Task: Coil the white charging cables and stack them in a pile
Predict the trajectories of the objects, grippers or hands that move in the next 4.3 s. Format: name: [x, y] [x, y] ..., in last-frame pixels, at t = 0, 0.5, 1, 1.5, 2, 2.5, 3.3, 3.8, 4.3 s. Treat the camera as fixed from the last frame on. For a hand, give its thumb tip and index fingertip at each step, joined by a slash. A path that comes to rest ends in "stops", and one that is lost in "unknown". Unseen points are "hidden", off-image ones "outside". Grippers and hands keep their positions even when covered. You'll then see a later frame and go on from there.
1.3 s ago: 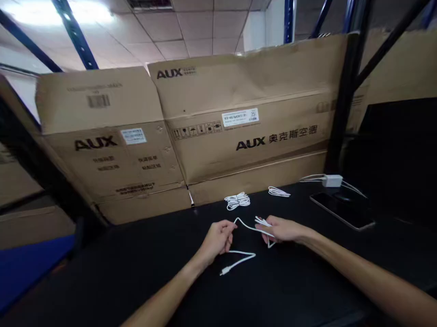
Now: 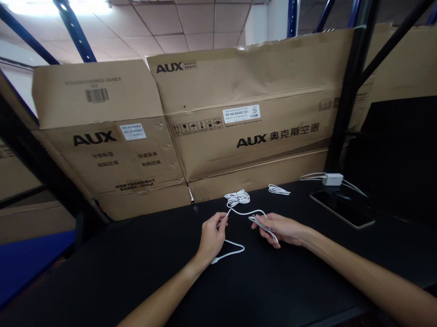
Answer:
white charging cable: [249, 223] [255, 221] [254, 221] [255, 213] [263, 211] [261, 214] [258, 213] [262, 215] [266, 224]
left hand: [227, 217]/[229, 217] [233, 221]/[233, 215] [230, 230]/[239, 227] [217, 219]/[223, 216] [232, 239]/[243, 217] [249, 242]/[254, 230] [252, 225]/[250, 208] [262, 231]/[261, 229] [258, 228]/[266, 226]
right hand: [256, 214]/[254, 228] [263, 201]/[258, 218] [262, 203]/[267, 211] [272, 195]/[276, 196] [276, 190]/[280, 193] [265, 199]/[262, 203] [257, 203]/[249, 211] [256, 200]/[255, 210] [256, 208]/[254, 215]

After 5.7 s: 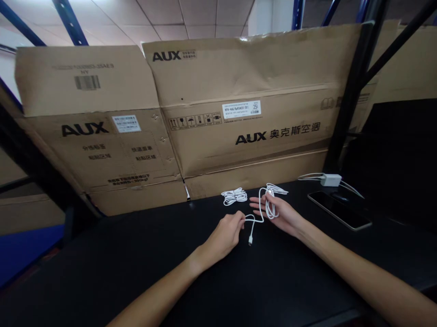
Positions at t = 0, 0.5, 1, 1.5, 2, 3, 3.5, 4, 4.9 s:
white charging cable: [265, 208] [262, 209] [255, 216] [257, 209] [258, 214] [258, 213] [254, 214] [252, 223] [255, 212]
left hand: [242, 220]/[246, 225] [252, 234]/[252, 237] [243, 213]/[240, 210] [257, 239]/[260, 230] [260, 243]/[259, 246] [201, 218]/[202, 214] [206, 222]/[209, 215] [246, 218]/[244, 223] [241, 221]/[244, 225]
right hand: [265, 193]/[263, 200] [257, 202]/[261, 210] [250, 226]/[255, 221] [251, 211]/[252, 220] [251, 213]/[253, 220] [251, 211]/[249, 218] [250, 216]/[248, 223] [249, 233]/[248, 230] [253, 216]/[250, 210]

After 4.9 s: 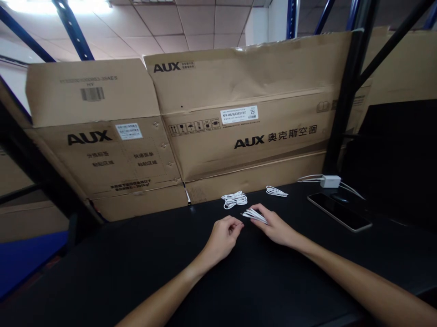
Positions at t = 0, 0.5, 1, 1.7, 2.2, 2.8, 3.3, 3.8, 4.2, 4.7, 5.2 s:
white charging cable: [255, 215] [251, 230] [265, 204] [250, 223] [253, 218] [250, 222] [245, 223] [244, 227] [242, 227] [243, 226] [243, 221]
left hand: [241, 225]/[245, 228] [240, 225]/[244, 225] [240, 226]/[245, 227] [246, 232]/[253, 233] [243, 234]/[248, 233] [247, 235]/[251, 240] [249, 224]/[256, 233] [257, 234]/[255, 240] [256, 230]/[255, 242] [256, 231]/[255, 243] [253, 229]/[255, 239]
right hand: [253, 219]/[250, 214] [257, 230]/[242, 217] [267, 208]/[258, 190] [259, 222]/[246, 210] [250, 222]/[254, 205] [252, 224]/[250, 226] [254, 226]/[249, 222] [254, 233]/[244, 215] [250, 235]/[244, 214] [252, 236]/[247, 213] [253, 227]/[252, 230]

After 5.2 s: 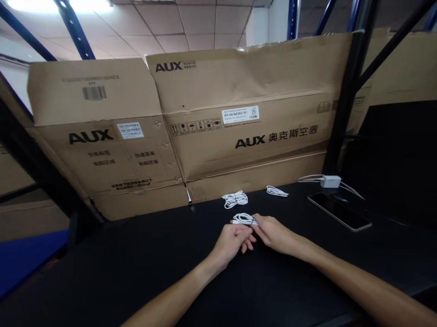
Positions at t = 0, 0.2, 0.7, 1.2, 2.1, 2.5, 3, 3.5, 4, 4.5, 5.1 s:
white charging cable: [244, 220] [245, 217] [241, 220] [241, 220] [242, 221] [241, 222] [249, 230] [249, 226] [251, 229] [249, 229] [248, 220]
left hand: [255, 228]/[256, 238] [254, 227]/[255, 237] [250, 221]/[253, 233] [242, 217]/[255, 229] [252, 227]/[251, 239] [246, 228]/[250, 234] [242, 229]/[247, 236] [244, 232]/[250, 234] [244, 229]/[247, 237] [245, 227]/[248, 237] [249, 227]/[249, 236]
right hand: [254, 226]/[253, 230] [251, 221]/[256, 230] [251, 224]/[251, 233] [257, 230]/[251, 231] [249, 228]/[249, 236] [250, 221]/[243, 221] [246, 231]/[249, 232] [249, 222]/[251, 222] [251, 236]/[248, 226] [246, 228]/[248, 216] [251, 227]/[245, 224]

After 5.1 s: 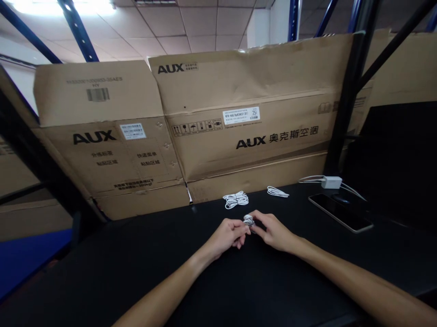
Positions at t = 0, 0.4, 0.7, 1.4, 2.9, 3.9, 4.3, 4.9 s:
white charging cable: [249, 221] [249, 227] [253, 233] [238, 207] stops
white charging cable: [277, 192] [277, 192] [277, 192] [277, 192] [247, 245] [251, 227] [245, 222] [244, 221]
left hand: [249, 227]/[249, 237] [247, 235]/[244, 241] [249, 238]/[247, 233] [244, 249]/[244, 226] [245, 255]/[247, 238] [226, 225]/[226, 228] [226, 243]/[224, 222] [232, 227]/[233, 225]
right hand: [251, 228]/[246, 225] [252, 231]/[248, 232] [254, 237]/[247, 236] [256, 251]/[246, 223] [249, 254]/[243, 238] [261, 215]/[262, 216] [268, 239]/[262, 214] [255, 223]/[247, 212]

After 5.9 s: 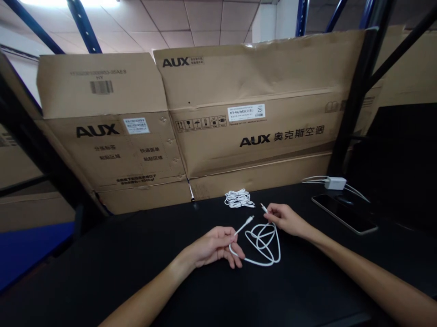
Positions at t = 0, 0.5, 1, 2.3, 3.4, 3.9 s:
white charging cable: [261, 242] [249, 227] [249, 231] [253, 243] [243, 222] [244, 222]
left hand: [237, 236]/[235, 243] [225, 221]/[227, 224] [231, 223]/[228, 227] [240, 241]/[237, 245] [207, 206]/[210, 220] [216, 214]/[220, 213]
right hand: [264, 215]/[269, 219] [262, 220]/[260, 224] [260, 222]/[258, 226] [256, 222]/[261, 226] [275, 201]/[276, 205] [273, 210]/[272, 211]

